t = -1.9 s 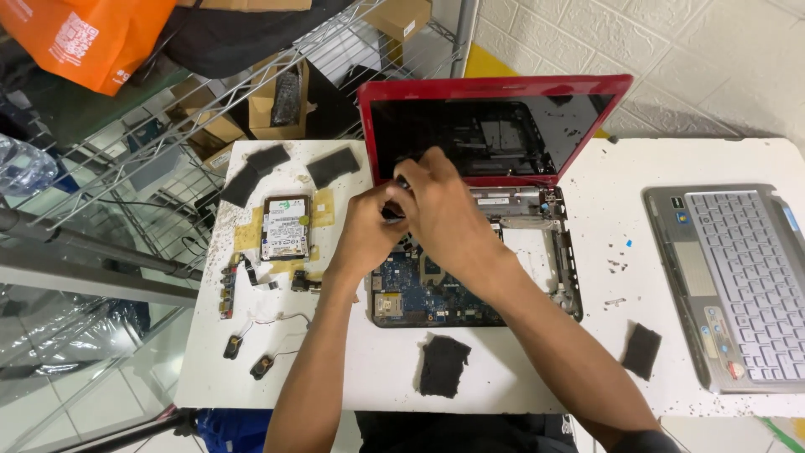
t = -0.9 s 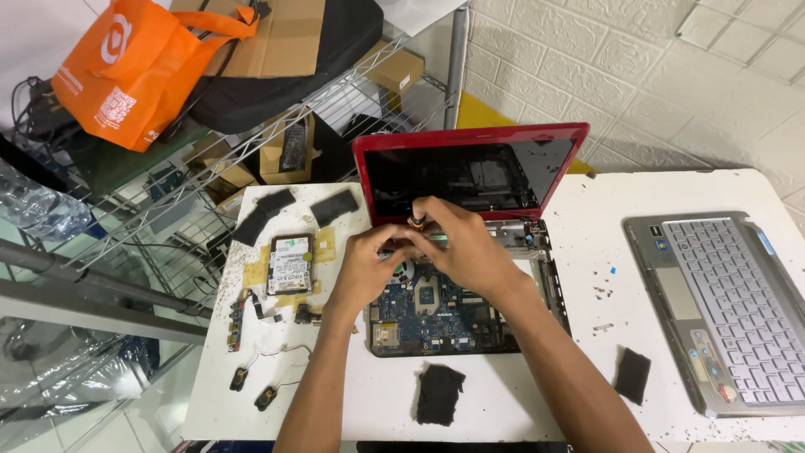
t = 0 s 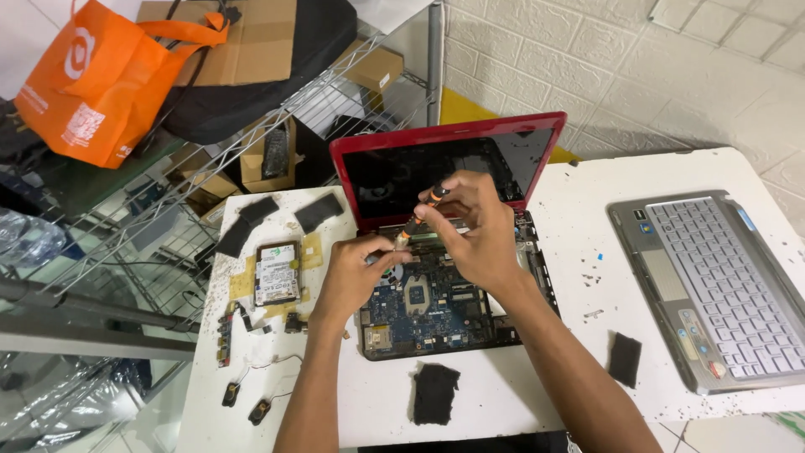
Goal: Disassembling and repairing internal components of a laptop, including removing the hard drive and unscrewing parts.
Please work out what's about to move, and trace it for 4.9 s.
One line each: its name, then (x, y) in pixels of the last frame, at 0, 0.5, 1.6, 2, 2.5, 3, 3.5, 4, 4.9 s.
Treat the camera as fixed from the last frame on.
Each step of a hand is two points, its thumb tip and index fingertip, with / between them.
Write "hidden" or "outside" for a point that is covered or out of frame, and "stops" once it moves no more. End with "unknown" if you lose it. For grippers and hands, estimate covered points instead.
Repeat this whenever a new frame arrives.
orange and black screwdriver: (420, 215) (575, 279) (601, 331) (492, 280) (377, 229) (354, 227) (357, 227) (341, 236) (333, 236)
left hand: (410, 256)/(403, 258) (486, 286)/(504, 279) (515, 234)/(518, 224) (345, 214)/(350, 210) (339, 252)/(344, 243) (340, 257)/(348, 248) (339, 256)/(349, 246) (337, 256)/(343, 237) (341, 232)/(345, 219)
right hand: (420, 212)/(444, 189) (597, 271)/(636, 265) (617, 330)/(635, 319) (505, 270)/(517, 250) (373, 229)/(392, 202) (352, 229)/(363, 204) (344, 238)/(354, 210) (335, 247)/(326, 224) (362, 215)/(326, 216)

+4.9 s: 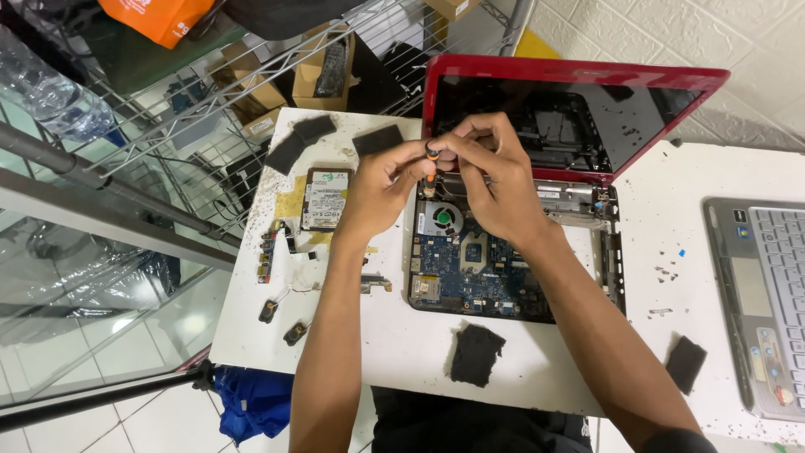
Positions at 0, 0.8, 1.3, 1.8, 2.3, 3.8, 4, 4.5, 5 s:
left hand: (439, 165)/(444, 150) (442, 168)/(442, 146) (447, 175)/(425, 157) (458, 173)/(435, 144) (443, 171)/(443, 161) (443, 171)/(445, 160) (452, 179)/(435, 161) (440, 178)/(436, 171) (433, 208)/(430, 183)
right hand: (472, 148)/(432, 142) (469, 152)/(434, 140) (469, 152)/(436, 141) (470, 155)/(437, 140) (473, 153)/(439, 141) (467, 154)/(442, 143) (448, 159)/(439, 146) (434, 155)/(436, 134) (423, 180)/(427, 180)

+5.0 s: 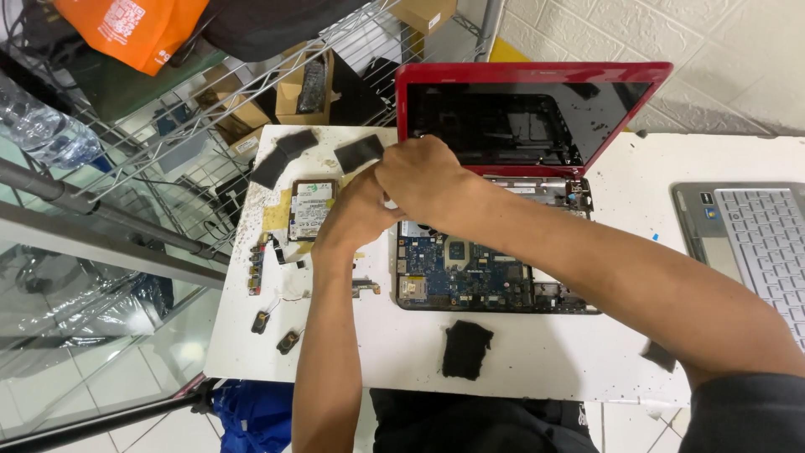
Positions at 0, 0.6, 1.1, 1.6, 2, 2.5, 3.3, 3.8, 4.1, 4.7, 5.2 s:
left hand: (411, 207)/(408, 184) (415, 224)/(401, 194) (412, 217)/(402, 196) (410, 211)/(402, 206) (406, 210)/(401, 203) stops
right hand: (401, 182)/(405, 181) (388, 189)/(400, 183) (412, 185)/(409, 180) (394, 190)/(402, 173) (397, 196)/(398, 181) (424, 188)/(415, 182) (424, 186)/(417, 184) (424, 186)/(423, 186) (425, 180)/(424, 178) (431, 186)/(430, 188) (433, 190)/(427, 190)

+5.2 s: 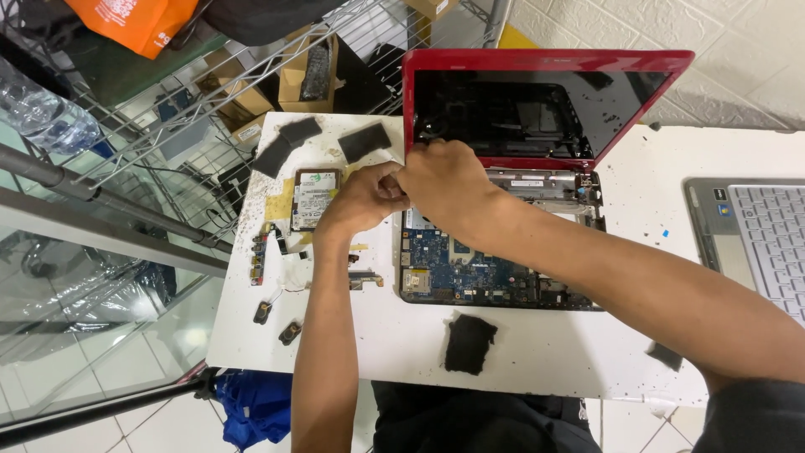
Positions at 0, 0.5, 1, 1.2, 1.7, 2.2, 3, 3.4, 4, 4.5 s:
orange and black screwdriver: hidden hidden (461, 179) (521, 190) (668, 309) (801, 317) (775, 308) (764, 305) (598, 292) (605, 295)
left hand: (413, 208)/(408, 192) (417, 208)/(413, 188) (417, 208)/(421, 182) (442, 214)/(438, 176) (647, 286)/(655, 283) (666, 260)/(658, 258) (545, 219)/(547, 202) (449, 278)/(449, 214) (447, 250)/(448, 226) (449, 224)/(439, 238)
right hand: (440, 185)/(434, 184) (445, 188)/(444, 189) (467, 178)/(474, 164) (525, 198)/(530, 186) (676, 313)/(672, 301) outside/(789, 318) (779, 316)/(774, 324) (771, 313)/(758, 324) (611, 309)/(604, 306) (616, 309)/(607, 308)

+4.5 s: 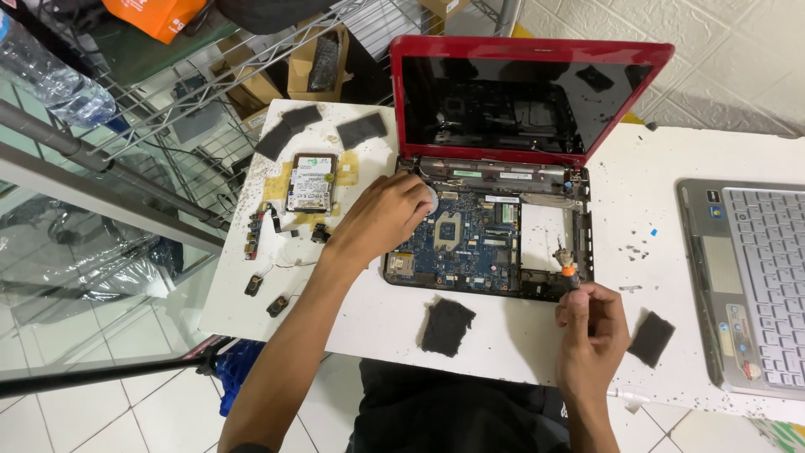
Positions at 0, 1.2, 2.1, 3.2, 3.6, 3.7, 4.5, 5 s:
orange and black screwdriver: (571, 278) (565, 276) (569, 275) (564, 196) (527, 184) (525, 183) (500, 189) (501, 190)
left hand: (427, 204)/(416, 217) (405, 278)/(402, 255) (440, 276)/(435, 251) (489, 184)/(492, 184) (485, 182)/(491, 182) (483, 184)/(490, 183) (493, 185)/(485, 182) (487, 187)/(487, 182)
right hand: (579, 291)/(573, 292) (574, 289)/(570, 290) (582, 286)/(574, 289) (554, 199)/(604, 176) (513, 190)/(550, 167) (512, 189)/(548, 165) (493, 201)/(506, 174) (502, 182)/(521, 176)

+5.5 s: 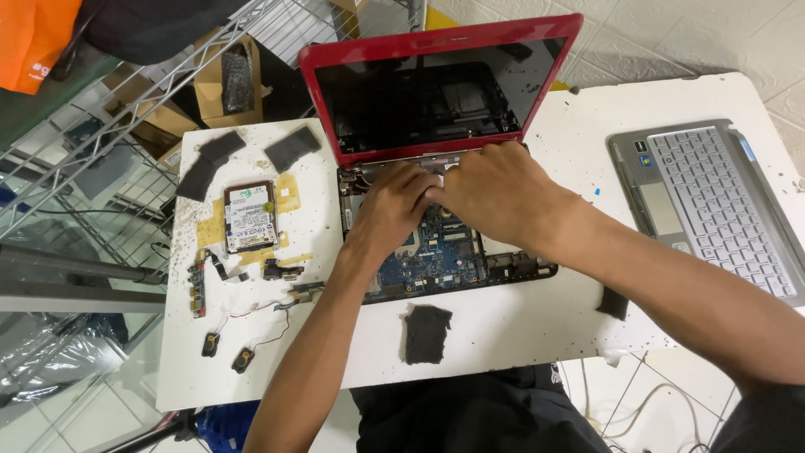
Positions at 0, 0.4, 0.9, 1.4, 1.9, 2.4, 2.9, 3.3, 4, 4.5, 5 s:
left hand: (439, 189)/(437, 188) (439, 187)/(429, 194) (435, 187)/(427, 193) (431, 190)/(425, 191) (434, 188)/(422, 197) (436, 193)/(427, 194) (433, 189)/(422, 198) (433, 189)/(422, 197) (437, 192)/(428, 193) stops
right hand: (450, 200)/(472, 193) (456, 194)/(448, 184) (455, 197)/(436, 195) (432, 210)/(414, 198) (463, 202)/(452, 193) (475, 196)/(465, 195) (464, 195)/(442, 195) (462, 199)/(442, 195) (476, 206)/(469, 199) (469, 204)/(464, 201) (455, 211)/(458, 202)

